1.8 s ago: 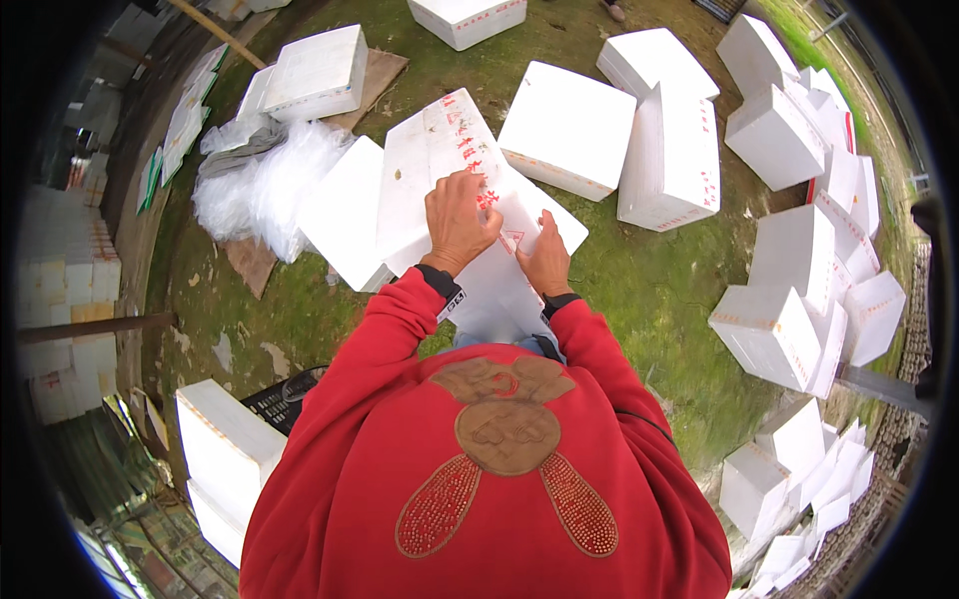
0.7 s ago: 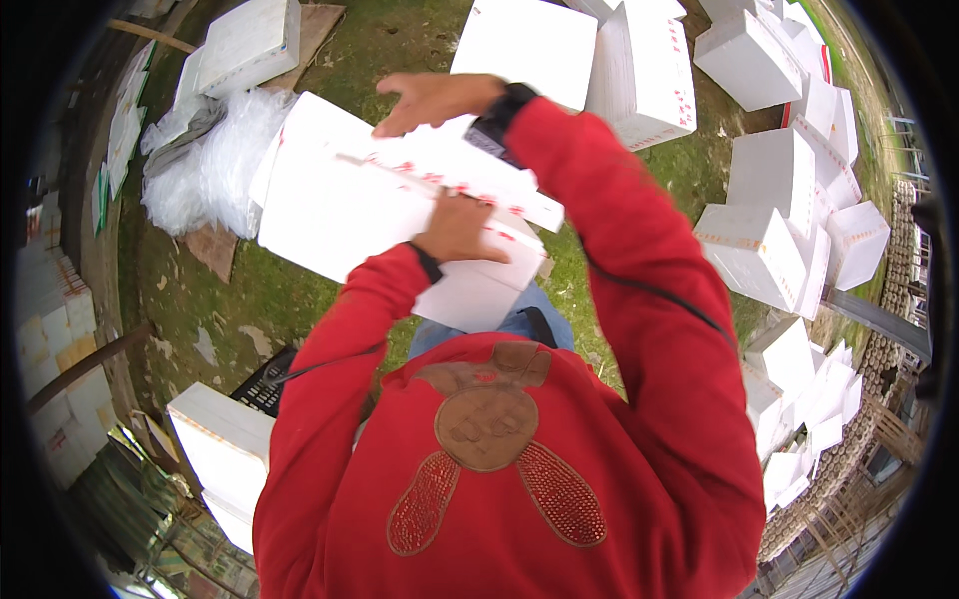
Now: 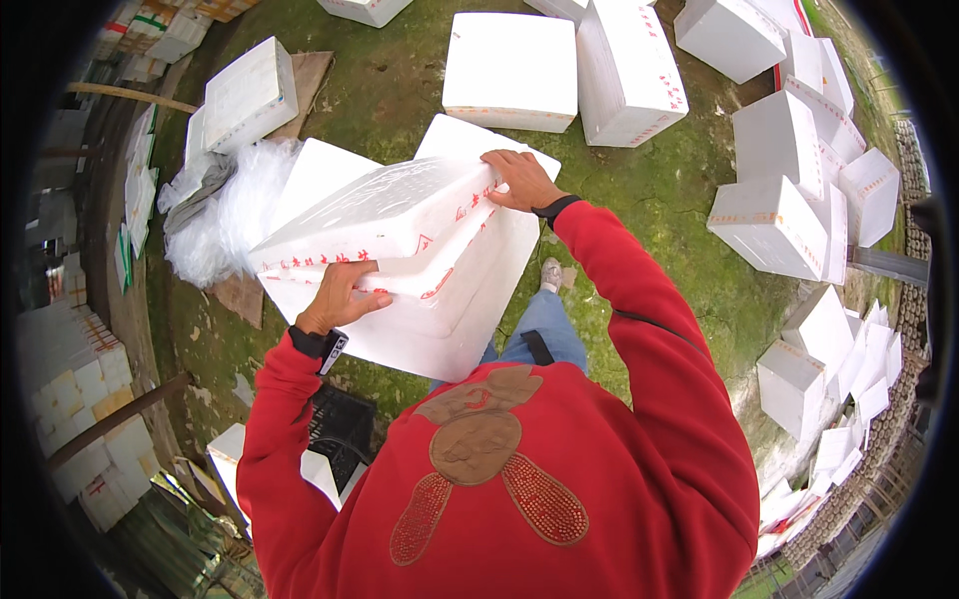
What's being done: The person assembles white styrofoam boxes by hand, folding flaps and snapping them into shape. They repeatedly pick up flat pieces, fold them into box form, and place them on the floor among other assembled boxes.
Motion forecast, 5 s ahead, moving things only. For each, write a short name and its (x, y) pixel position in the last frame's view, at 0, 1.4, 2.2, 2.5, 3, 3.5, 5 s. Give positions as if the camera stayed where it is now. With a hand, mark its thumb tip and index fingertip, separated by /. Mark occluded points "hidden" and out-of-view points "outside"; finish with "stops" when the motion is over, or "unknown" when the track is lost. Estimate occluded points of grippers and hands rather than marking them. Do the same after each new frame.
white styrofoam box with red-lettered tape: (427, 292) (446, 287) (472, 163) (380, 159) (401, 180) (398, 221) (379, 281)
white styrofoam lid: (382, 217) (457, 122) outside outside (615, 29) (631, 59) (729, 190)
left hand: (392, 301)/(386, 273) (378, 361)/(371, 316) (320, 237)/(331, 210) (442, 264)/(416, 187) (471, 156)/(422, 135) (480, 131)/(454, 132) (296, 341)/(285, 328)
right hand: (490, 194)/(485, 161) (603, 141)/(612, 130) unknown

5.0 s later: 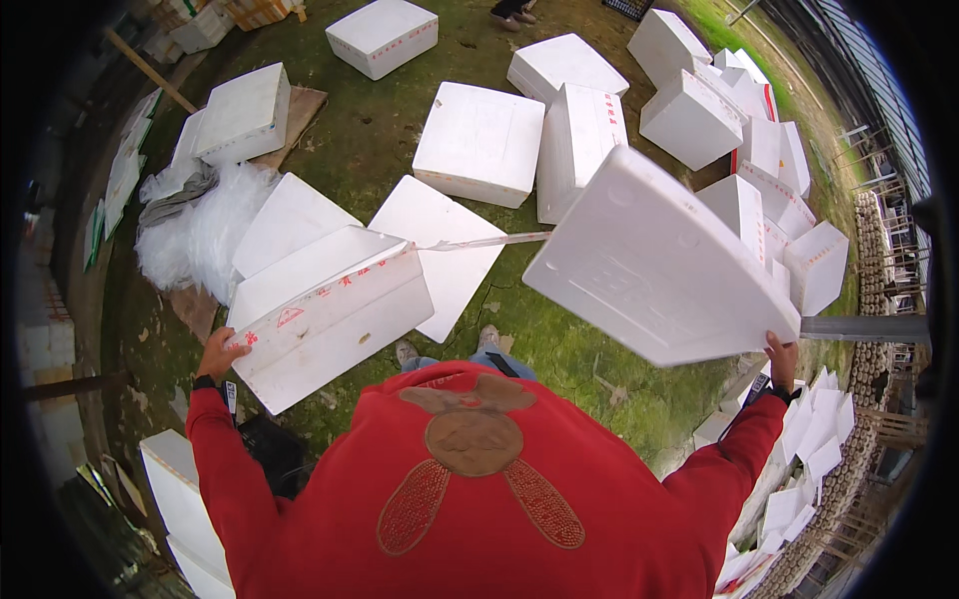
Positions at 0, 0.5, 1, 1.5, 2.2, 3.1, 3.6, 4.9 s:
white styrofoam box with red-lettered tape: (330, 314) (272, 308) (316, 337) (340, 351) (357, 417) (332, 429) outside (182, 490)
white styrofoam lid: (659, 262) (816, 284) (601, 114) (137, 131) hidden hidden hidden hidden
left hand: (245, 351)/(237, 338) (241, 357)/(228, 361) (295, 384)/(273, 390) (311, 384)/(294, 395) (344, 476)/(336, 484) (296, 564)/(281, 568) outside (298, 377)/(293, 374)
right hand: (771, 332)/(775, 322) (802, 388)/(825, 395) (681, 103)/(712, 90) (215, 41)/(221, 9) unknown

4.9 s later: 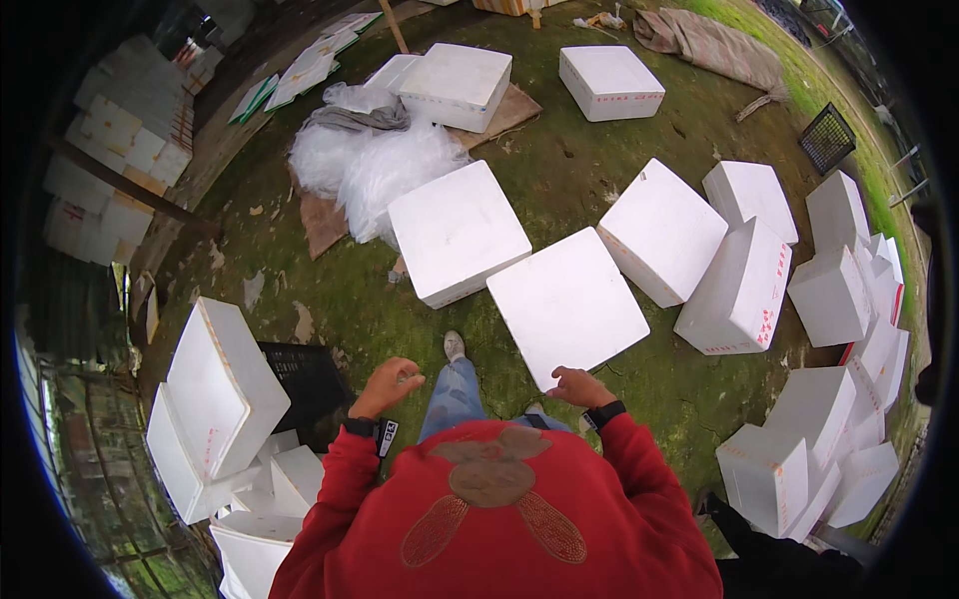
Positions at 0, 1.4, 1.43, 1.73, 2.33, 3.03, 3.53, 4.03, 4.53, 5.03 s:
white styrofoam box with red-lettered tape: (457, 232) (448, 210) (448, 205) (442, 180) (560, 259) (547, 262) (562, 273) (549, 284) (596, 271) (606, 264)
white styrofoam lid: hidden hidden hidden (438, 240) (574, 313) (582, 288) (595, 308) (584, 326) (629, 332) (644, 302)
left hand: (421, 378)/(415, 371) (387, 268)/(389, 274) (379, 262)/(382, 268) (345, 231)/(349, 237) (471, 269)/(467, 258) (490, 305)/(505, 263) (482, 347)/(521, 315) (581, 182)/(580, 200) (577, 216)/(587, 203) (554, 245)/(560, 229)
right hand: (549, 392)/(555, 376) (500, 220)/(516, 215) (495, 211)/(510, 204) (486, 157)/(502, 139) (601, 228)/(636, 224) (545, 348)/(573, 358) (566, 375)/(571, 380) (535, 396)/(550, 395) (543, 361)/(561, 355) (596, 332)/(620, 347)

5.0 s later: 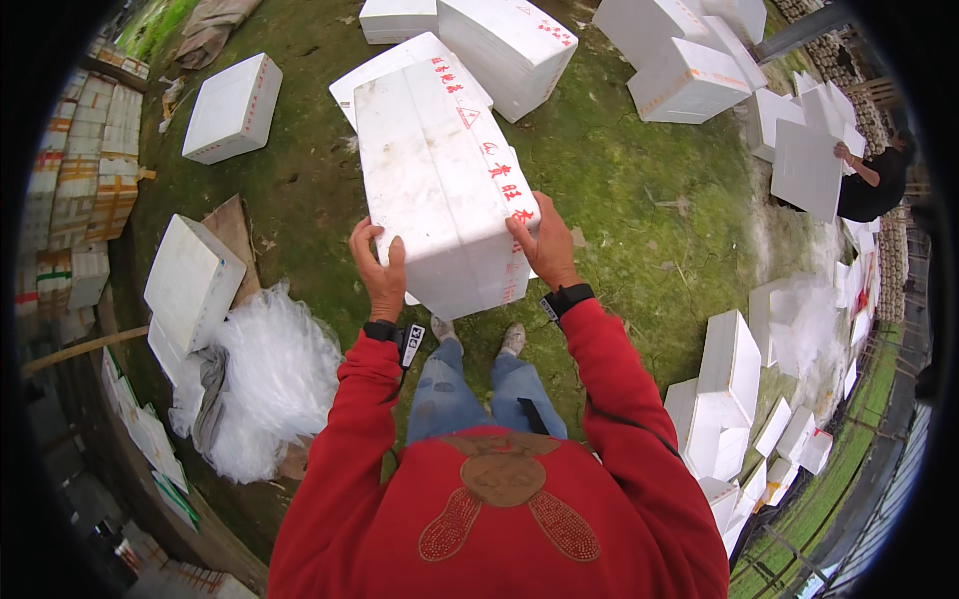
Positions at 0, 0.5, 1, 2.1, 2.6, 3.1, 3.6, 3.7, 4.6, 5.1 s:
white styrofoam box with red-lettered tape: (435, 187) (441, 207) (441, 204) (411, 196) (383, 223) (456, 175) (483, 167) (480, 167) (499, 165) (539, 149)
white styrofoam lid: (491, 157) (500, 185) (500, 188) (342, 155) (393, 173) (424, 146) (420, 161) (416, 164) (378, 201) (343, 181)
left hand: (397, 241)/(380, 229) (420, 292)/(402, 274) (468, 297)/(452, 242) (399, 266)/(389, 216) (284, 227)/(272, 194) (314, 299)/(309, 260) (465, 239)/(425, 192) (464, 243)/(426, 196) (359, 256)/(332, 231) (286, 310)/(273, 279)
right hand: (509, 222)/(530, 199) (525, 292)/(541, 264) (525, 300)/(542, 251) (415, 304)/(424, 261) (502, 211)/(509, 217) (528, 197)/(566, 162) (474, 275)/(486, 234) (496, 250)/(523, 213) (531, 215)/(568, 189) (611, 173)/(646, 140)

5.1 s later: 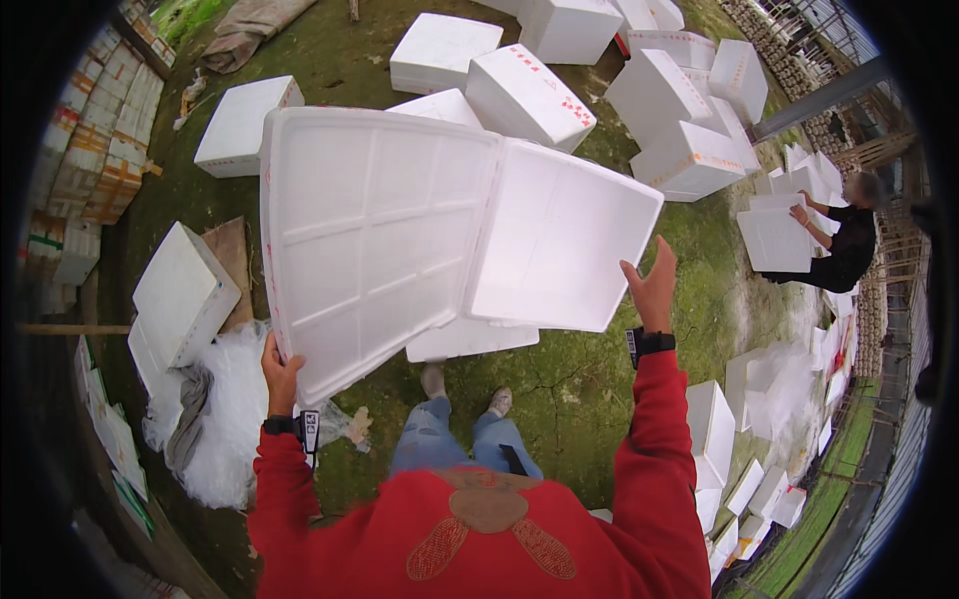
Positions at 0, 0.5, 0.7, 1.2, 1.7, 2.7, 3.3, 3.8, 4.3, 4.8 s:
white styrofoam box with red-lettered tape: (562, 237) (572, 205) (575, 217) (587, 273) (601, 317) (640, 253) (705, 304) (655, 213) (490, 224) (438, 249)
white styrofoam lid: (375, 240) (392, 227) (363, 242) (374, 303) (368, 305) (392, 287) (261, 327) (289, 388) (302, 501) (271, 547)
left hand: (303, 358)/(292, 324) (253, 401)/(237, 358) (248, 396)/(225, 356) (474, 285)/(474, 219) (478, 280)/(480, 243) (448, 284)/(444, 250) (189, 406)/(179, 403) (310, 506)/(318, 505) (364, 548)/(360, 563) (307, 392)/(292, 388)
right hand: (623, 265)/(658, 238) (622, 200)/(635, 162) (605, 194)/(610, 167) (552, 249)/(544, 219) (628, 270)/(631, 252) (757, 271)/(760, 261) (805, 353)/(795, 370) (659, 291)/(662, 287) (579, 257)/(581, 255) (579, 301)/(582, 294)

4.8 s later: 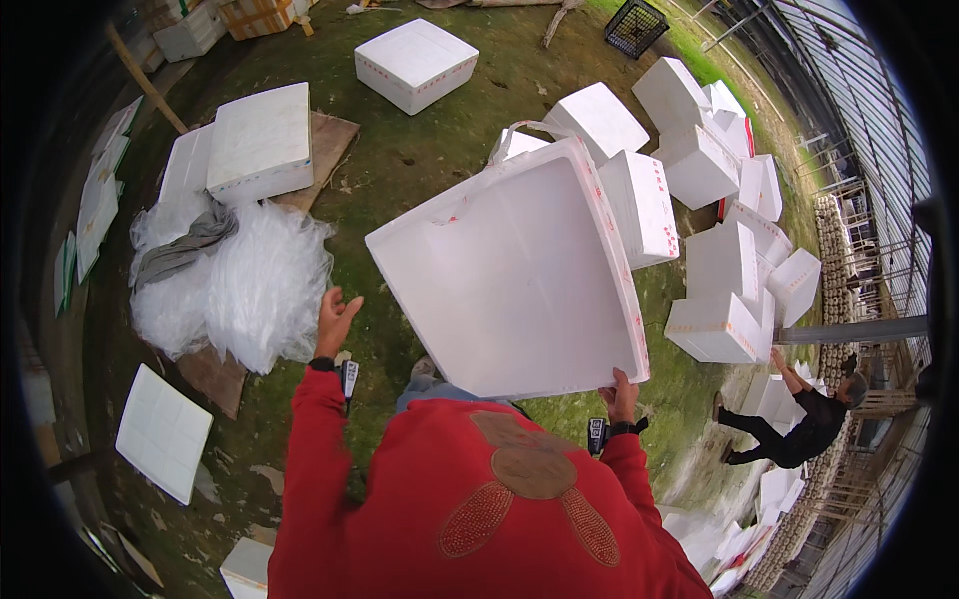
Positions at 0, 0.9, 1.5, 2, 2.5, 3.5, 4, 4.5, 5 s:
white styrofoam box with red-lettered tape: (517, 270) (611, 393) (608, 553) (538, 522) stops
white styrofoam box with red-lettered tape: (482, 308) (482, 308) (482, 308) (482, 308) (482, 308) (491, 327) (550, 242) (563, 209) (580, 218)
white styrofoam lid: hidden hidden hidden hidden hidden (513, 349) (543, 217) (558, 151) (528, 145)
left hand: (358, 301)/(338, 289) (654, 339)/(663, 325) (546, 434)/(553, 423) (423, 386)/(420, 381) (427, 346)/(423, 346) (479, 283)/(464, 257) (594, 136)/(597, 107) (579, 204)/(584, 178) (509, 180)/(520, 153)
right hand: (616, 369)/(618, 366) (544, 482)/(538, 481) (565, 568)/(555, 563) (553, 494)/(546, 494) (541, 418)/(539, 422) (589, 358)/(600, 348) (631, 294)/(632, 294) (593, 215)/(618, 206) (628, 231)/(647, 231)

